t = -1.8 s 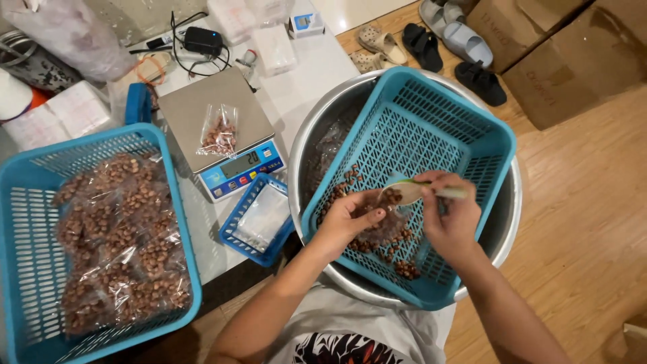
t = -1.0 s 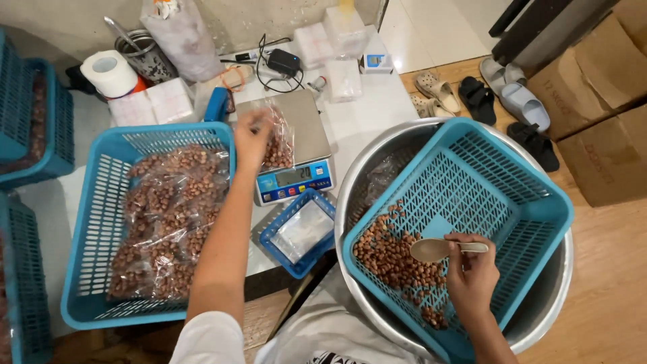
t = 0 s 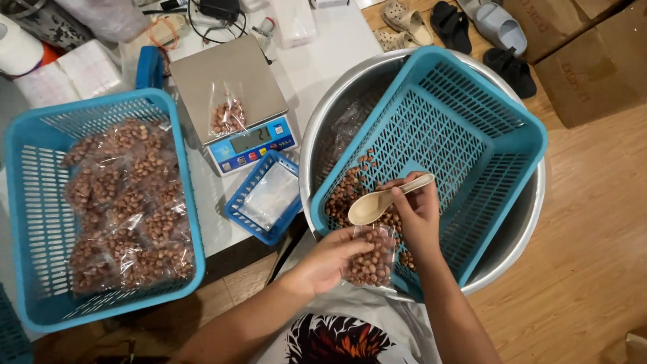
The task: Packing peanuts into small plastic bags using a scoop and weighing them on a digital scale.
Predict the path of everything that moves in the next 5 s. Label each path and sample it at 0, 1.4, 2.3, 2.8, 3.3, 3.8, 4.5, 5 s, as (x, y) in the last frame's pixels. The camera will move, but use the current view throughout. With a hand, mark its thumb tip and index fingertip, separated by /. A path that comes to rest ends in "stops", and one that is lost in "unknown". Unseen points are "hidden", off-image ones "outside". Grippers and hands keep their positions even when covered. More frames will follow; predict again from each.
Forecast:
cream plastic scoop spoon: (387, 199) (390, 195) (385, 201) (387, 199) (394, 199) (380, 197) (357, 188) (422, 178)
small clear bag of peanuts: (370, 258) (224, 117) (224, 117) (224, 117) (224, 117) (146, 210) hidden hidden
small clear bag of peanuts: (227, 112) (337, 213) (368, 261) (342, 235) (212, 93) (231, 111) stops
small clear bag of peanuts: hidden hidden hidden hidden hidden hidden (281, 193) (357, 211)
left hand: (372, 246)/(383, 230) (318, 187)/(336, 182) (366, 244)/(383, 223) (338, 205)/(353, 212) (195, 78)/(188, 76) (158, 211)/(155, 200) (281, 192)/(286, 189) (352, 215)/(351, 191)
right hand: (396, 188)/(408, 184) (401, 187)/(410, 186) (393, 191)/(406, 188) (398, 193)/(406, 195) (402, 194)/(414, 188) (391, 192)/(401, 177) (354, 181)/(359, 179) (425, 171)/(442, 169)

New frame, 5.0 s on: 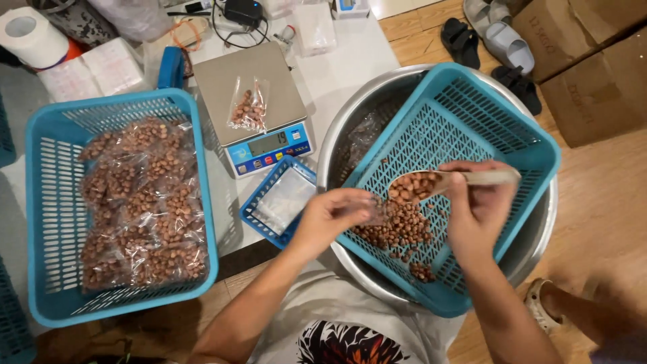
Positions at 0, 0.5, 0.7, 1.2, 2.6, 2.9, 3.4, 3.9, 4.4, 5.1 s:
cream plastic scoop spoon: (445, 182) (452, 180) (439, 196) (392, 185) (438, 216) (436, 223) (430, 253) (371, 180) (458, 180) (431, 195)
small clear bag of peanuts: (248, 107) (248, 107) (248, 107) (248, 107) (248, 107) (135, 111) hidden hidden hidden hidden
small clear bag of peanuts: (372, 212) (395, 230) (394, 234) (363, 209) (229, 95) (247, 108) stops
small clear bag of peanuts: hidden hidden hidden hidden hidden hidden hidden (290, 193) (384, 206) (359, 209)
left hand: (371, 215)/(371, 191) (391, 229)/(395, 194) (377, 225)/(391, 197) (363, 185)/(366, 181) (220, 85)/(215, 72) (113, 96)/(96, 83) (266, 192)/(265, 186) (291, 188)/(295, 187) (381, 216)/(381, 191) (365, 195)/(368, 184)
right hand: (449, 175)/(466, 174) (453, 186)/(459, 177) (447, 210)/(444, 195) (385, 186)/(390, 187) (446, 214)/(464, 207) (443, 221)/(457, 214) (429, 241)/(429, 229) (368, 183)/(375, 187) (465, 174)/(480, 172) (443, 183)/(456, 183)

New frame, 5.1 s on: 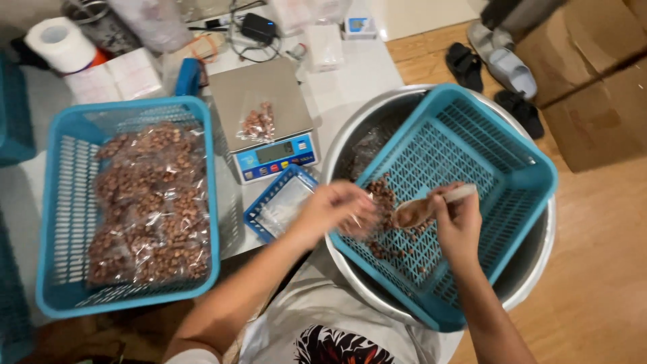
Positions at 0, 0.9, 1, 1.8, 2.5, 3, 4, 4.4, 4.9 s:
cream plastic scoop spoon: (430, 205) (432, 186) (428, 160) (383, 204) (456, 186) (439, 194) (427, 197) (395, 221) (435, 218)
small clear bag of peanuts: (257, 120) (101, 146) (111, 189) hidden hidden hidden hidden hidden hidden
small clear bag of peanuts: (359, 217) (252, 112) (252, 112) (252, 112) (252, 112) (252, 112) (262, 134) (352, 253) (258, 114)
small clear bag of peanuts: hidden hidden hidden (297, 194) (378, 214) (390, 223) (254, 116) stops
left hand: (364, 204)/(368, 193) (114, 124)/(108, 123) (145, 159)/(139, 156) (302, 209)/(308, 204) (376, 212)/(380, 197) (397, 223)/(399, 207) (246, 130)/(251, 127) (357, 238)/(372, 221) (246, 106)/(249, 99)
right hand: (442, 193)/(454, 194) (438, 182)/(447, 178) (429, 160)/(436, 160) (382, 210)/(384, 205) (457, 182)/(470, 181) (451, 184)/(460, 180) (436, 193)/(445, 184) (410, 220)/(413, 218) (440, 216)/(453, 209)

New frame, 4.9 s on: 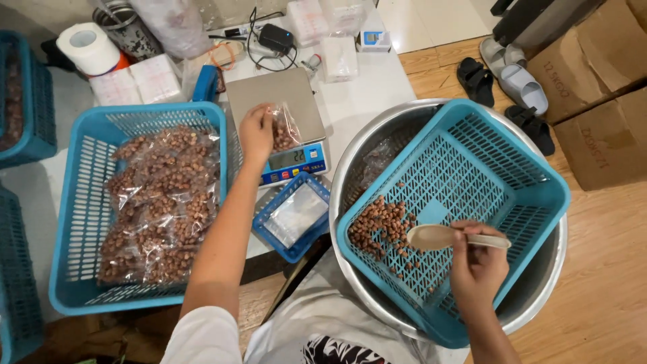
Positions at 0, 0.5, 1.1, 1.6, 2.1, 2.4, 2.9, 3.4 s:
cream plastic scoop spoon: (451, 238) (446, 231) (412, 227) (412, 230) (415, 231) (412, 229) stops
small clear bag of peanuts: (280, 123) (282, 123) (282, 123) (282, 123) (282, 123) (282, 123) (198, 141) hidden
small clear bag of peanuts: (286, 136) (266, 96) (395, 274) (393, 281) (315, 173) (267, 110) (277, 125) (279, 123)
left hand: (268, 115)/(272, 108) (275, 105)/(273, 97) (386, 245)/(400, 252) (394, 254)/(404, 261) (313, 161)/(315, 157) (271, 103)/(264, 94) (204, 129)/(205, 123) (269, 112)/(251, 92)
right hand: (457, 237)/(470, 230) (451, 227)/(461, 225) (420, 221)/(429, 219) (421, 222)/(428, 220) (424, 224)/(427, 228) (417, 227)/(423, 221) (413, 228)/(419, 220) (415, 229)/(421, 227)

